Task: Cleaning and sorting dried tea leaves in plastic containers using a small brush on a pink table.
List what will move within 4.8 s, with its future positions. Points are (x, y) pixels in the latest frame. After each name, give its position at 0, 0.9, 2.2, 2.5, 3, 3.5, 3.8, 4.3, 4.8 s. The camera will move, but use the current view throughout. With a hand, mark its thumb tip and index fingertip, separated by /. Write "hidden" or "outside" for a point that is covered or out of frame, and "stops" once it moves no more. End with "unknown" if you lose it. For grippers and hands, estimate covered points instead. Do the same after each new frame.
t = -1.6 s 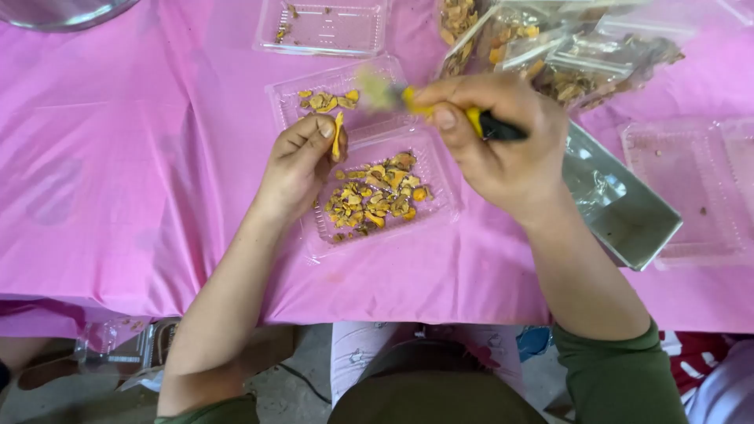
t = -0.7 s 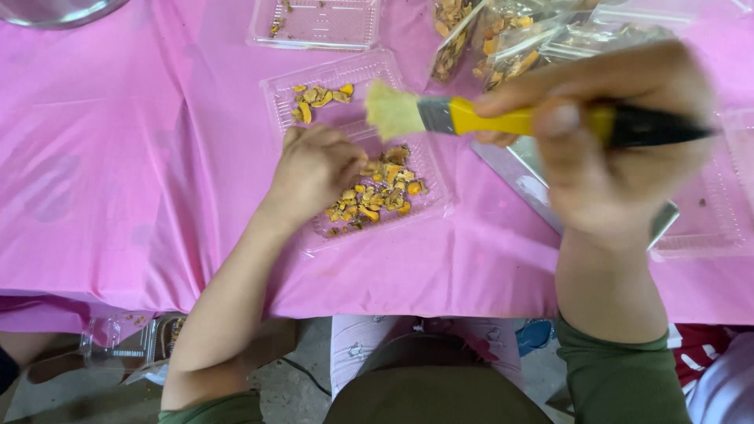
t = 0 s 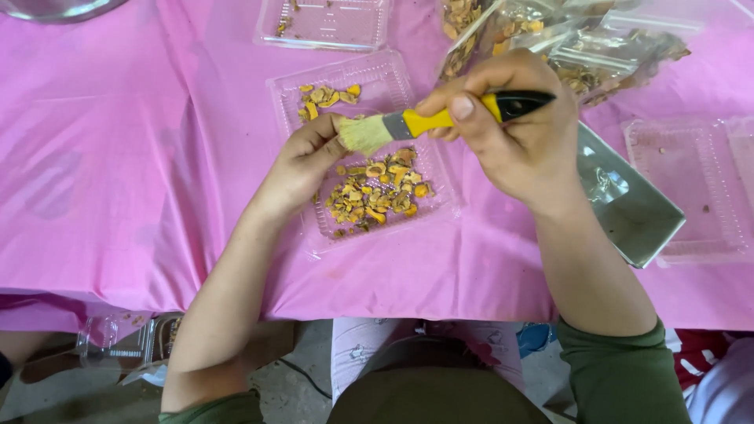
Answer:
yellow and black brush: (445, 118) (470, 108) (530, 91) (524, 101) (418, 154) (431, 137) (523, 127) (484, 113) (450, 123)
pointed orange dried slice: hidden hidden hidden hidden hidden hidden hidden (389, 138) (353, 120)
left hand: (350, 139)/(362, 132) (305, 120)/(318, 105) (367, 157)/(357, 168) (366, 168)/(359, 173) (338, 119)/(345, 115) (326, 123)/(326, 125) (336, 119)/(336, 99) (374, 138)/(377, 139) (344, 122)/(347, 125)
right hand: (457, 99)/(448, 100) (457, 87)/(470, 94) (559, 71)/(505, 67) (542, 100)/(523, 77) (405, 145)/(412, 145) (440, 124)/(419, 130) (565, 92)/(509, 109) (505, 131)/(476, 108) (457, 112)/(452, 104)

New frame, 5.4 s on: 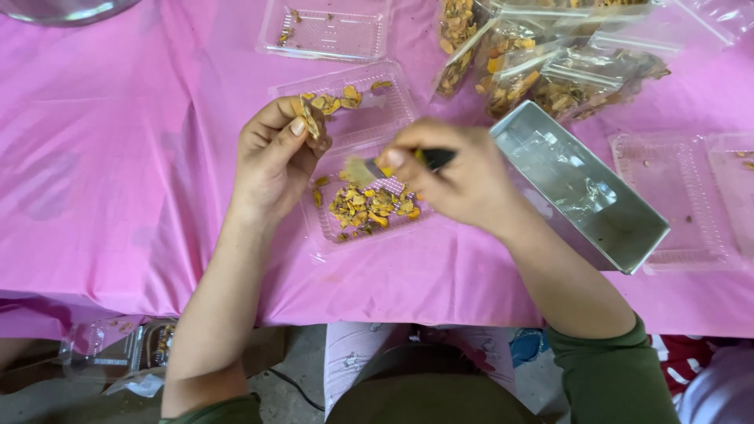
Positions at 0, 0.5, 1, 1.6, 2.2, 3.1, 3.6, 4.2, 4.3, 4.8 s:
yellow and black brush: (398, 164) (623, 120) (633, 132) (459, 139) (450, 163) (580, 126) (483, 130) (457, 149) (397, 161) (631, 117)
small yellow dried slice: hidden hidden hidden (367, 138) (349, 129) (331, 140) hidden hidden hidden hidden
large round brown dried slice: (401, 169) (401, 169) (401, 169) (401, 169) (401, 169) (378, 154) (361, 144) (322, 111) (313, 121) (311, 102)
left hand: (306, 125)/(308, 119) (396, 166)/(394, 165) (398, 167)/(396, 176) (362, 135)/(369, 140) (344, 129)/(348, 123) (388, 174)/(398, 179) (353, 140)/(354, 134) (320, 111)/(317, 112) (319, 119)/(314, 112) (369, 186)/(357, 168)
right hand: (390, 155)/(392, 160) (698, 101)/(667, 95) (719, 118)/(647, 118) (492, 136)/(473, 123) (491, 190)/(460, 175) (616, 111)/(549, 100) (532, 111)/(483, 111) (504, 181)/(475, 171) (400, 180)/(381, 161) (704, 145)/(628, 101)

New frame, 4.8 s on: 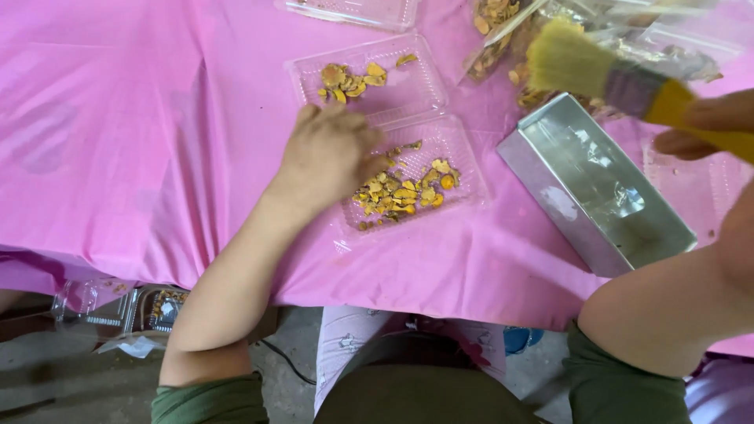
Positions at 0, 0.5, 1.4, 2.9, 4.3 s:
yellow and black brush: (701, 118) (444, 141) (617, 141) (455, 149) (530, 129)
left hand: (390, 167)/(378, 147) (370, 109)/(383, 90) (397, 159)/(388, 161) (370, 104)/(372, 104) (370, 104)/(379, 91)
right hand: outside/(693, 100) (442, 146)/(425, 142) (651, 131)/(611, 115) (472, 157)/(445, 142) (592, 129)/(514, 119)

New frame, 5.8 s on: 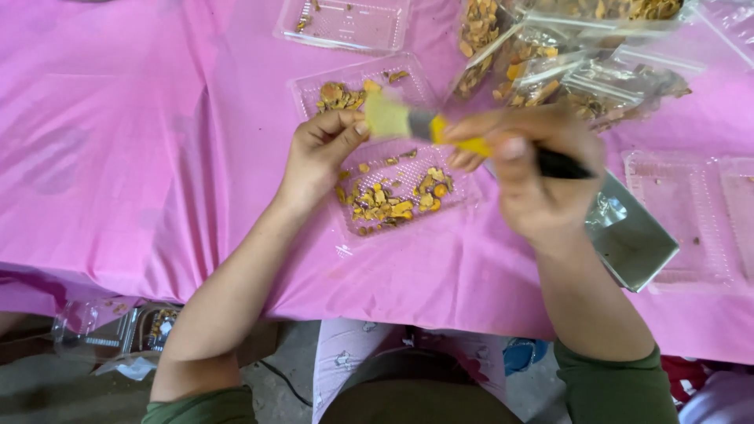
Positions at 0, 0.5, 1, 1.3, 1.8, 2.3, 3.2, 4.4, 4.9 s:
yellow and black brush: (477, 143) (485, 149) (516, 150) (452, 168) (455, 171) (429, 174) (515, 175) (416, 179) (622, 172)
small yellow dried slice: (364, 127) (356, 112) hidden hidden hidden hidden hidden hidden hidden
small orange dried slice: hidden hidden hidden (372, 135) (367, 135) (348, 127) hidden hidden hidden
left hand: (365, 126)/(371, 130) (353, 114)/(354, 113) (390, 182)/(364, 191) (368, 130)/(371, 145) (362, 126)/(368, 143) (341, 121)/(341, 134) (378, 183)/(365, 193) (335, 111)/(340, 112) (350, 173)/(346, 176)
right hand: (506, 143)/(470, 138) (504, 145)/(478, 137) (539, 140)/(503, 129) (458, 166)/(436, 163) (462, 168)/(440, 164) (438, 183)/(418, 173) (524, 174)/(506, 155) (396, 180)/(402, 178) (689, 179)/(655, 155)

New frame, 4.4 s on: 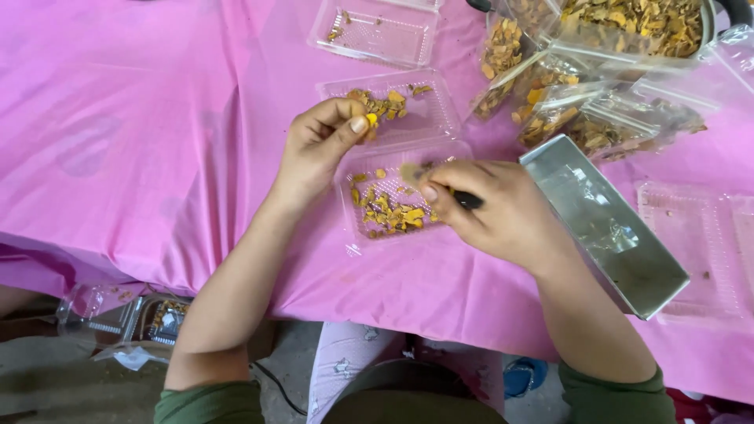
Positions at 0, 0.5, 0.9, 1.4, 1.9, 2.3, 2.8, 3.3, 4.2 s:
yellow and black brush: (442, 187) (644, 194) (660, 198) (441, 173) (457, 162) (446, 181) (556, 155) (518, 161) (548, 182)
small bright yellow dried slice: (371, 120) (362, 133) (362, 133) hidden hidden hidden hidden hidden hidden
ragged yellow dried slice: hidden hidden hidden (371, 125) (387, 131) (373, 123) hidden hidden hidden
narrow yellow dried slice: hidden hidden hidden hidden hidden hidden hidden (391, 133) (369, 130)
left hand: (367, 118)/(371, 119) (369, 180)/(365, 183) (382, 196)/(363, 199) (369, 116)/(376, 116) (380, 129)/(392, 132) (365, 120)/(375, 118) (419, 224)/(403, 208) (386, 140)/(392, 141) (358, 128)/(366, 127)
right hand: (423, 187)/(429, 185) (711, 204)/(677, 181) (730, 210)/(692, 190) (429, 158)/(426, 167) (474, 158)/(441, 156) (428, 178)/(429, 180) (567, 148)/(541, 135) (555, 167)/(513, 158) (562, 171)/(538, 167)

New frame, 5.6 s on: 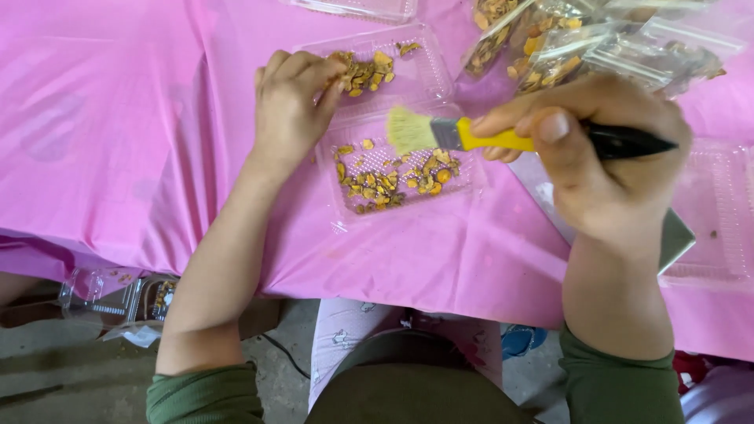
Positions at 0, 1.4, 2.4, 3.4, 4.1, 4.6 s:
yellow and black brush: (524, 137) (501, 143) (493, 127) (513, 135) (432, 165) (506, 118)
left hand: (340, 82)/(342, 73) (360, 136)/(342, 129) (371, 110)/(377, 101) (388, 188)/(377, 177) (355, 96)/(358, 84) (354, 92)/(360, 94)
right hand: (543, 112)/(520, 121) (502, 134)/(494, 134) (521, 117)/(499, 116) (512, 117)/(504, 120) (421, 154)/(410, 157) (514, 96)/(491, 100)

